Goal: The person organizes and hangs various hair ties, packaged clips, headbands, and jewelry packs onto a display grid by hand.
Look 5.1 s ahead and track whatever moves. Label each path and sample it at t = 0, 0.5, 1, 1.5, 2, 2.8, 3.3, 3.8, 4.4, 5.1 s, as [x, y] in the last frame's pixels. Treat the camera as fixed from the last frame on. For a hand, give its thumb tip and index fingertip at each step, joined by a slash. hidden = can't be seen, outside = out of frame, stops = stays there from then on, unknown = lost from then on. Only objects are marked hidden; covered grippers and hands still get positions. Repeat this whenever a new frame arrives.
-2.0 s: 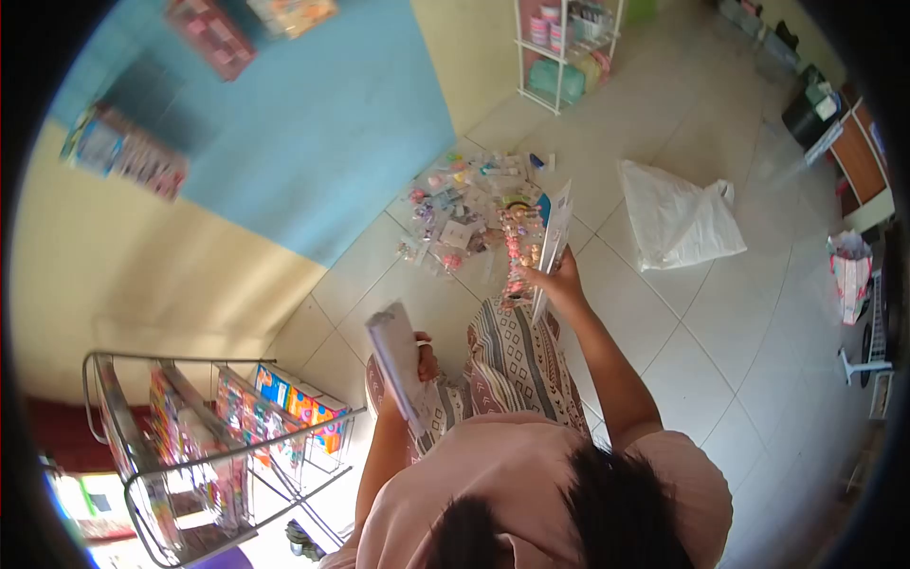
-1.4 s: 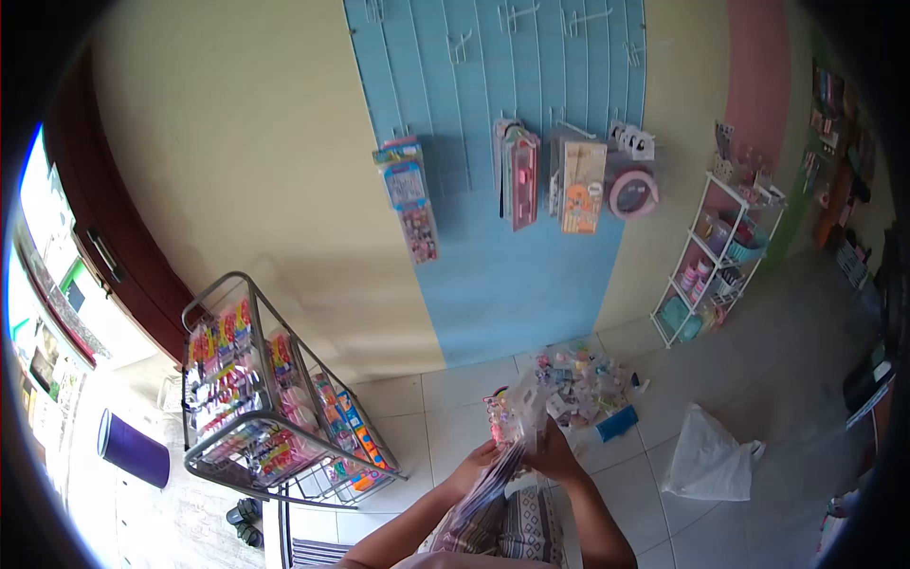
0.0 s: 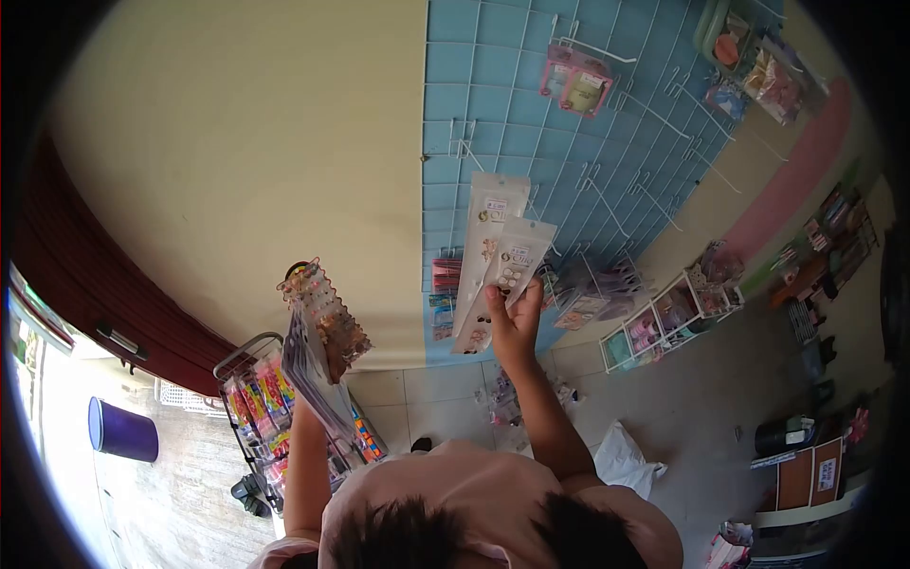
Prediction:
long white accessory card packs: [498, 256] [511, 374] [521, 465] [532, 438] stops
bunch of colorful hair tie strips: [324, 316] [382, 302] [464, 392] [523, 371] [536, 303] [546, 287] [530, 265] [527, 234] stops
dark-edged patterned pack: hidden hidden hidden hidden hidden hidden hidden hidden [520, 291] [551, 317]
pink Hello Kitty pack: [316, 377] [346, 378] [419, 411] [484, 401] [497, 365] [445, 363] [467, 371] [465, 369] [505, 342] [483, 348]
left hand: [313, 324]/[329, 310] [366, 327]/[381, 317] [427, 386]/[436, 386] [499, 385]/[512, 386] [514, 329]/[526, 320] [458, 332]/[494, 336] [479, 357]/[497, 367] [445, 338]/[466, 352] [503, 349]/[492, 337] [488, 354]/[488, 343]
right hand: [490, 292]/[509, 273] [521, 395]/[531, 388] [532, 454]/[531, 464] [552, 441]/[546, 442] [550, 297]/[545, 286] [565, 270]/[559, 261] [542, 238]/[542, 234] [520, 299]/[526, 287] [514, 354]/[519, 337] [553, 316]/[552, 310]

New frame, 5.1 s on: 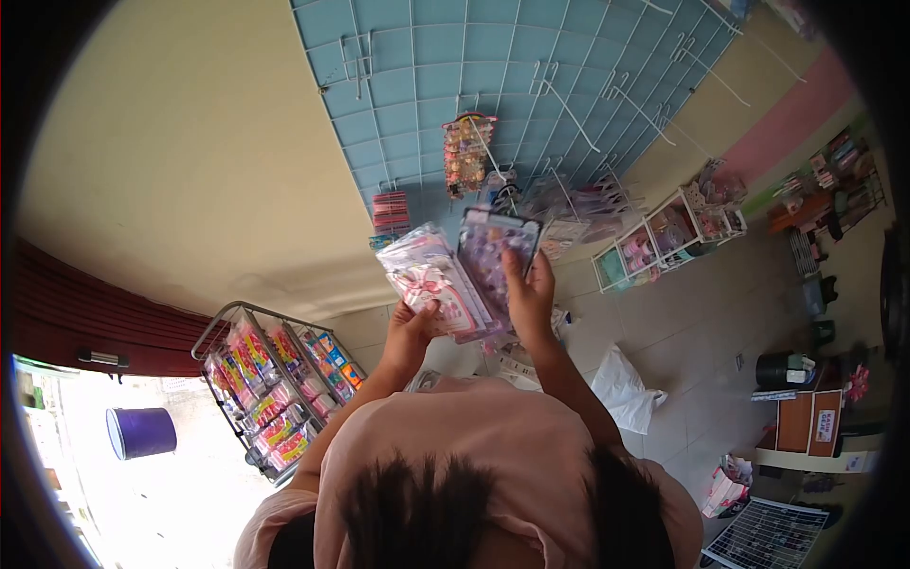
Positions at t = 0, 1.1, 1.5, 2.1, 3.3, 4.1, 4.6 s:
dark-edged patterned pack: [495, 260] [469, 158] [469, 158] [469, 158] hidden hidden hidden
lavender patterned pack: hidden [457, 273] [483, 243] [470, 167] [460, 148] [460, 148] hidden
pink patterned pack: [481, 326] [449, 332] [457, 316] [449, 335] [483, 242] [473, 177] [466, 151]
white cartoon gem sticker pack: hidden [442, 267] [439, 254] [436, 263] [434, 265] [445, 265] [479, 240]
lilac gem sticker pack: hidden [421, 248] [412, 248] [406, 250] [402, 251] [410, 245] [410, 238]
pink Hello Kitty pack: [429, 296] [411, 288] [410, 285] [405, 289] [400, 291] [408, 284] [414, 280]
left hand: [434, 303]/[435, 289] [413, 296]/[408, 279] [409, 290]/[409, 276] [403, 296]/[402, 280] [399, 297]/[398, 281] [409, 293]/[407, 277] [412, 286]/[410, 272]
right hand: [505, 255]/[506, 246] [463, 264]/[451, 273] [498, 238]/[500, 226] [488, 166]/[506, 158] [509, 210]/[517, 218] [495, 169]/[512, 160] [505, 228]/[498, 223]

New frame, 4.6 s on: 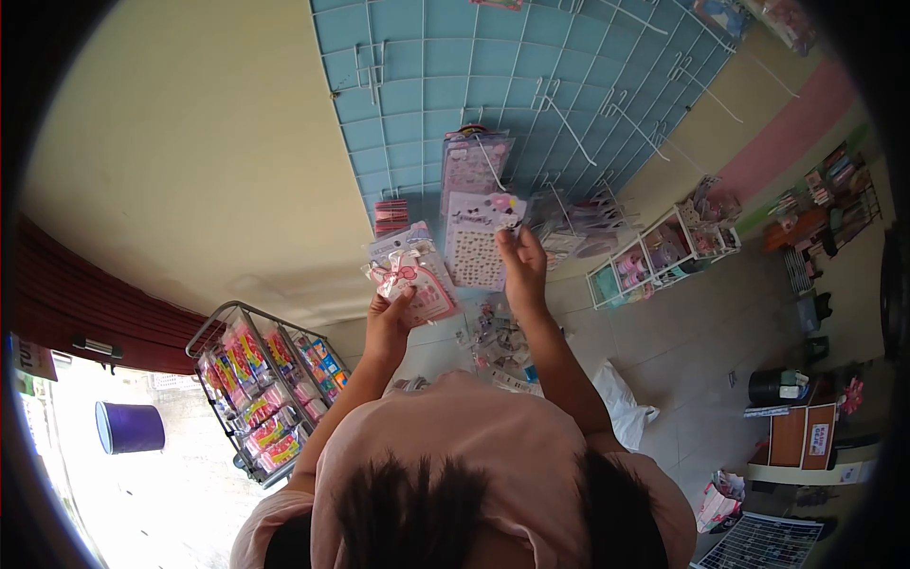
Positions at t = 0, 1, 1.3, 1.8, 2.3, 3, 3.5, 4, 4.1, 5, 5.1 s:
white cartoon gem sticker pack: [481, 242] [484, 165] [484, 165] [484, 165] hidden hidden hidden hidden hidden hidden hidden
lilac gem sticker pack: [411, 245] [485, 248] [490, 230] [478, 180] [478, 180] [478, 180] [478, 180] [478, 180] [478, 180] hidden hidden
pink Hello Kitty pack: [412, 286] [433, 276] [405, 276] [462, 261] [474, 218] [468, 226] [431, 216] [431, 216] [431, 216] hidden hidden
left hand: [411, 291]/[409, 277] [433, 277]/[430, 266] [410, 281]/[404, 265] [458, 271]/[457, 244] [477, 229]/[488, 214] [490, 231]/[484, 213] [444, 333]/[439, 332] [426, 414]/[422, 413] [430, 409]/[426, 411] [516, 372]/[517, 372] [508, 349]/[512, 349]
right hand: [503, 237]/[497, 232] [505, 229]/[503, 226] [522, 208]/[517, 207] [532, 191]/[539, 188] [507, 216]/[505, 215] [509, 186]/[512, 183] [580, 269]/[580, 272] [498, 435]/[503, 437] [497, 438]/[501, 440] [533, 398]/[533, 398] [538, 377]/[540, 379]

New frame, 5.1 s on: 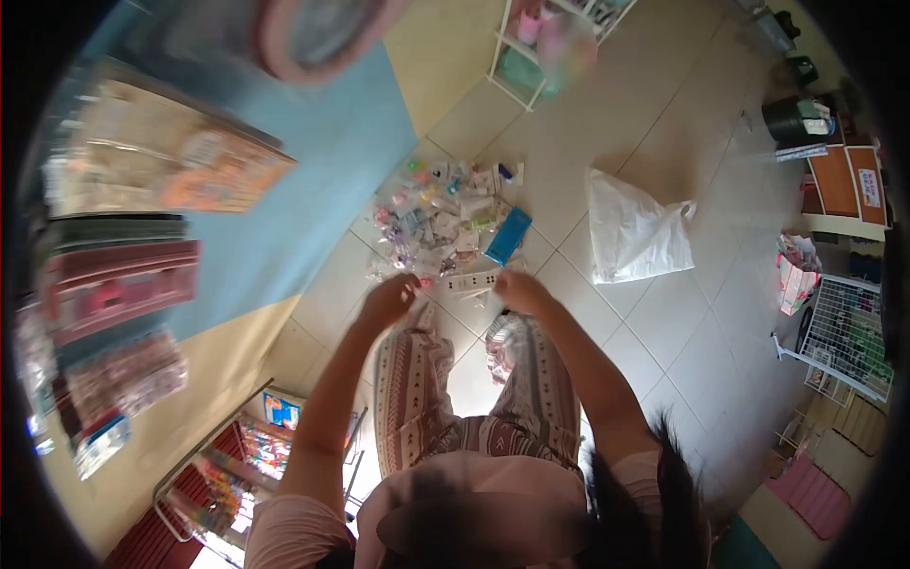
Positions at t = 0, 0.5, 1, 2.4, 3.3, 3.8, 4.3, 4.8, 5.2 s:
bright pink hair tie packet: [425, 283] [425, 283] [425, 283] [398, 297] [429, 305] stops
dark purple hair clip packet: hidden [400, 261] [400, 261] [401, 270] [437, 292] stops
red and brown hair tie packet: hidden hidden hidden hidden [398, 261] [404, 264] [412, 275] [401, 274] [408, 288]
left hand: [408, 293]/[415, 287] [392, 268]/[386, 264] [418, 293]/[404, 282] [390, 288]/[391, 284] [397, 280]/[390, 254] [389, 282]/[388, 277] [398, 274]/[398, 253] [391, 276]/[385, 271] [371, 283]/[365, 269]
right hand: [494, 290]/[501, 286] [464, 248]/[477, 235] [476, 241]/[479, 230] [414, 275]/[413, 260] [412, 268]/[407, 262] [416, 269]/[418, 248] [426, 281]/[429, 272] [407, 277]/[411, 271] [408, 292]/[409, 273]

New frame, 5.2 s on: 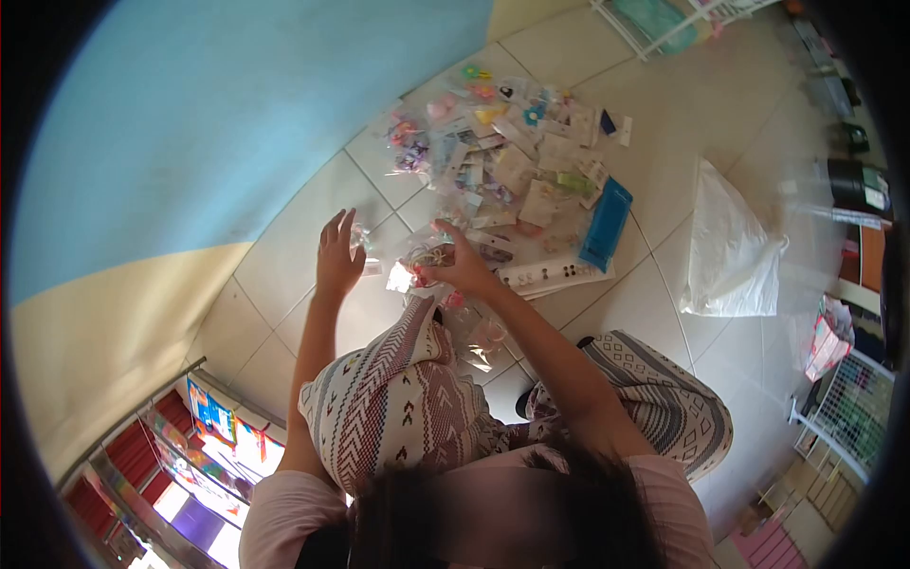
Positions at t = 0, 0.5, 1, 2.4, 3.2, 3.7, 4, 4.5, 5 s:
purple bow packet: [411, 156] [411, 156] [411, 156] [411, 156] [411, 156] [411, 156] [412, 164] [470, 235] [470, 235]
red and brown hair tie packet: [425, 263] [444, 243] [422, 256] [423, 261] [421, 258] [369, 250] [306, 285] [292, 274] [292, 274]
purple hair tie packet: hidden hidden hidden [468, 231] [499, 219] [385, 262] [304, 285] [296, 281] [296, 281]
pink bead hair tie packet: [402, 131] [402, 131] [402, 131] [402, 131] [402, 131] [402, 131] [402, 131] [402, 131] [376, 128]
left hand: [361, 241]/[354, 215] [408, 238]/[403, 214] [419, 253]/[410, 232] [417, 260]/[413, 240] [412, 251]/[408, 234] [382, 248]/[374, 235] [303, 276]/[289, 270] [352, 194]/[337, 165] [385, 137]/[374, 139]
right hand: [424, 270]/[431, 237] [449, 242]/[444, 230] [497, 239]/[522, 207] [467, 245]/[482, 223] [496, 223]/[508, 205] [404, 248]/[415, 196] [430, 171]/[418, 153] [500, 237]/[489, 226] [524, 255]/[528, 226]

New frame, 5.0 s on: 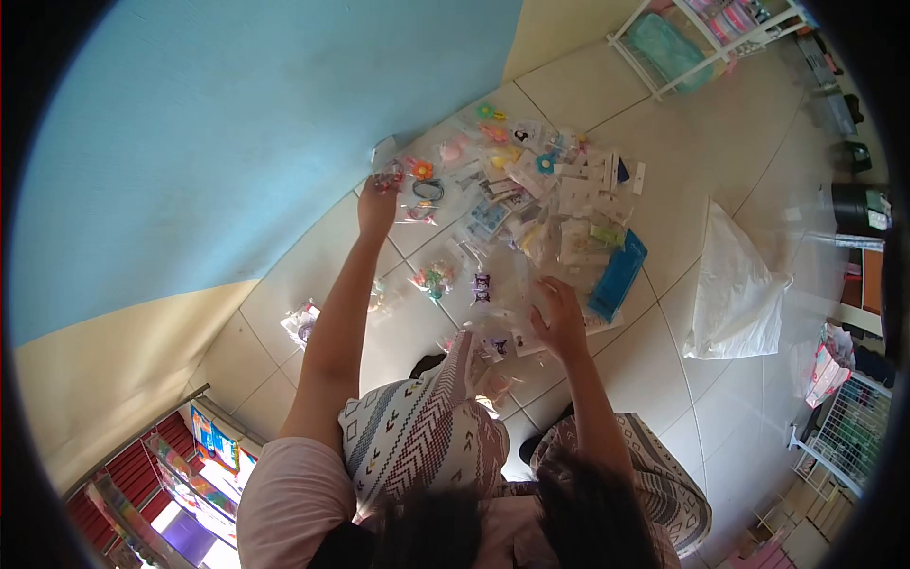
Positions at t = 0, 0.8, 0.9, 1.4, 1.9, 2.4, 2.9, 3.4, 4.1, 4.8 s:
green and pink hair tie packet: [432, 280] [432, 280] [432, 280] [432, 280] [432, 280] [432, 280] [432, 280] [432, 284] [400, 289] [368, 294]
pink bead hair tie packet: [388, 171] [392, 188] [390, 190] [391, 207] [435, 232] [445, 221] [302, 291] [297, 298] [281, 305] [281, 305]
dark blue hair tie packet: [427, 189] [427, 189] [427, 189] [427, 189] [427, 189] [440, 208] [292, 274] [280, 279] [297, 278] [297, 278]
orange flower hair clip packet: [422, 169] [422, 169] [422, 169] [448, 177] [466, 185] [497, 196] [427, 217] [405, 210] [406, 208] [439, 180]
left hand: [397, 181]/[386, 181] [394, 202]/[384, 203] [395, 201]/[391, 207] [390, 219]/[393, 206] [419, 237]/[418, 231] [428, 218]/[436, 210] [290, 291]/[290, 272] [286, 295]/[277, 279] [379, 277]/[369, 247] [386, 231]/[361, 200]
right hand: [535, 311]/[539, 283] [536, 300]/[536, 283] [533, 299]/[535, 282] [441, 217]/[434, 199] [462, 199]/[463, 192] [520, 198]/[515, 193] [429, 240]/[429, 218] [442, 287]/[441, 266] [390, 255]/[398, 226] [443, 189]/[440, 172]

